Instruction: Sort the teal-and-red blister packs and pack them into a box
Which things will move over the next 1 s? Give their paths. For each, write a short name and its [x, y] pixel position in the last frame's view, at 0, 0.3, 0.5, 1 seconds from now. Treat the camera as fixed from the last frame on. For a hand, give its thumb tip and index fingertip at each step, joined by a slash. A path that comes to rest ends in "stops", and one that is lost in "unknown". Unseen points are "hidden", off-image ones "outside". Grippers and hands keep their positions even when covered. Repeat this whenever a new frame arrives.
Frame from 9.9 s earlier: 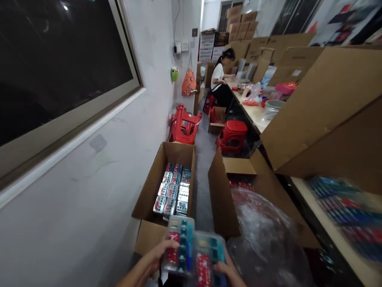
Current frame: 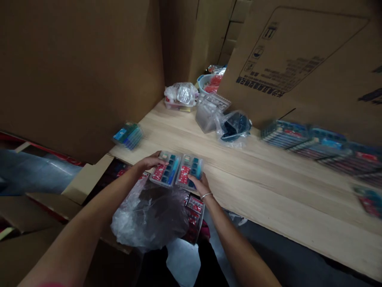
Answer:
stack of teal-and-red blister packs: [166, 168] [165, 174] [165, 179] [173, 215]
stack of teal-and-red blister packs: hidden [188, 174] [189, 177] [198, 199]
left hand: [169, 165]/[168, 155] [166, 168]/[163, 170] [167, 174]/[168, 176] [173, 211]/[170, 205]

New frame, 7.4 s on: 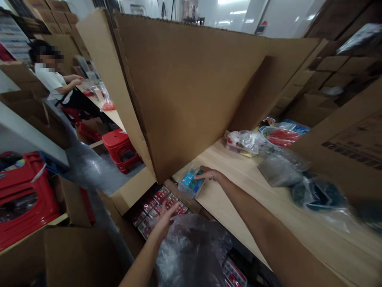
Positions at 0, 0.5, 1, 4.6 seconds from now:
stack of teal-and-blue blister packs: [192, 182] [193, 193] [143, 249] hidden
left hand: [176, 204]/[169, 201] [189, 198]/[183, 194] [147, 278]/[116, 267] unknown
right hand: [194, 180]/[196, 173] [192, 185]/[198, 179] [155, 247]/[152, 245] unknown

